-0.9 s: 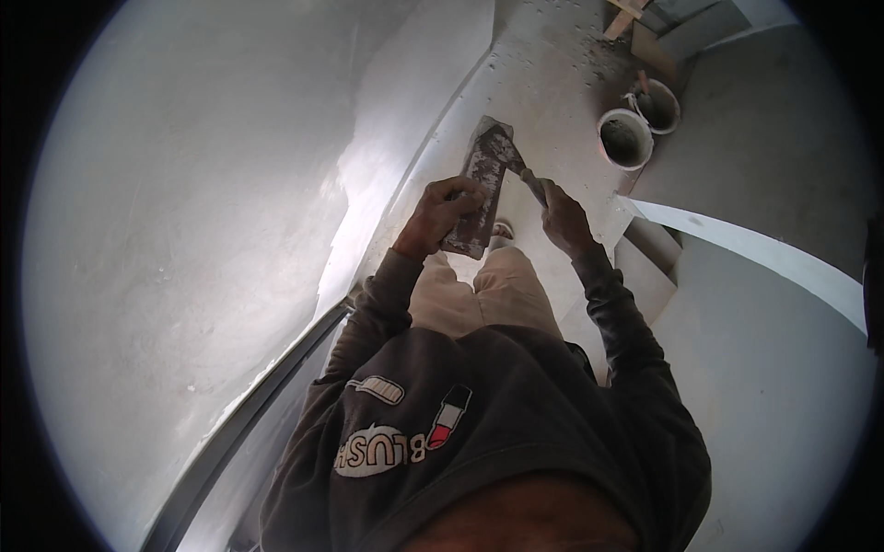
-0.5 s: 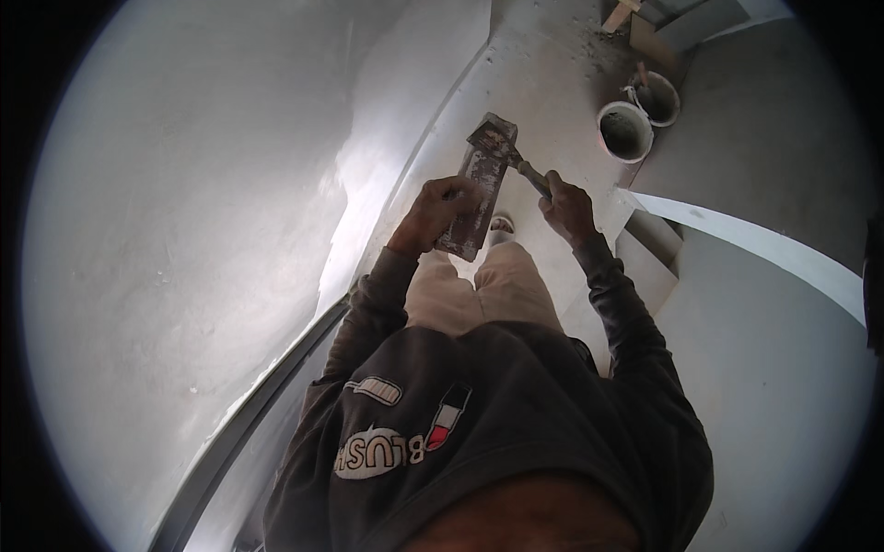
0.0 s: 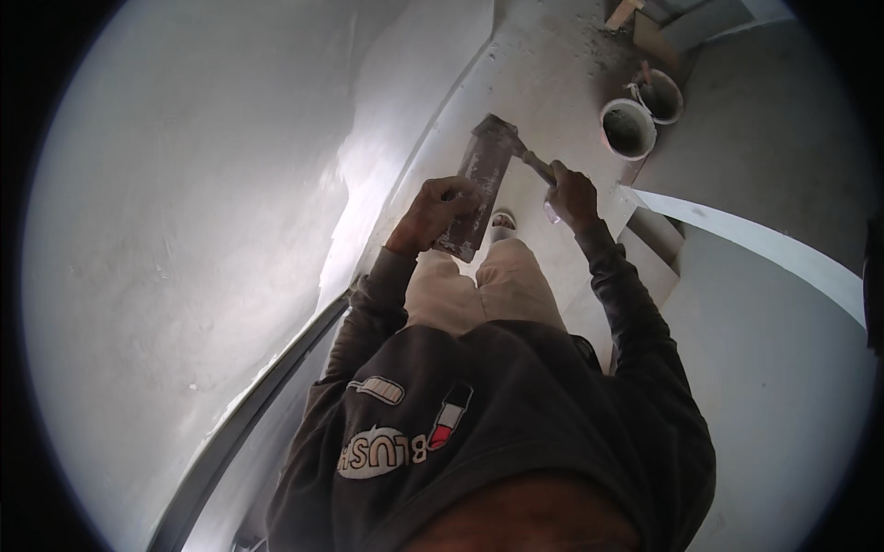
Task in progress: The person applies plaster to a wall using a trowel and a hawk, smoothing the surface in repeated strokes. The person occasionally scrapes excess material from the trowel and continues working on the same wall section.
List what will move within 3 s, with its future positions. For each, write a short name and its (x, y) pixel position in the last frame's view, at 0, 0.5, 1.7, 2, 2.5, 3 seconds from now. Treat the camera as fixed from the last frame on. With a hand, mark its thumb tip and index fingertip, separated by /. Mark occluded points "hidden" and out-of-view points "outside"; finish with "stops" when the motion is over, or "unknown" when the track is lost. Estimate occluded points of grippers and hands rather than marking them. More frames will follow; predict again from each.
putty knife with gray handle: (526, 156) (524, 159) (541, 134) (549, 133) (508, 195) (502, 194)
left hand: (476, 200)/(478, 198) (472, 204)/(475, 202) (481, 202)/(493, 193) (453, 194)/(480, 198) (452, 178)/(483, 189) (449, 186)/(473, 192)
right hand: (553, 179)/(557, 168) (550, 186)/(550, 176) (508, 164)/(509, 158) (518, 172)/(522, 161) (529, 221)/(529, 209) (519, 215)/(523, 205)

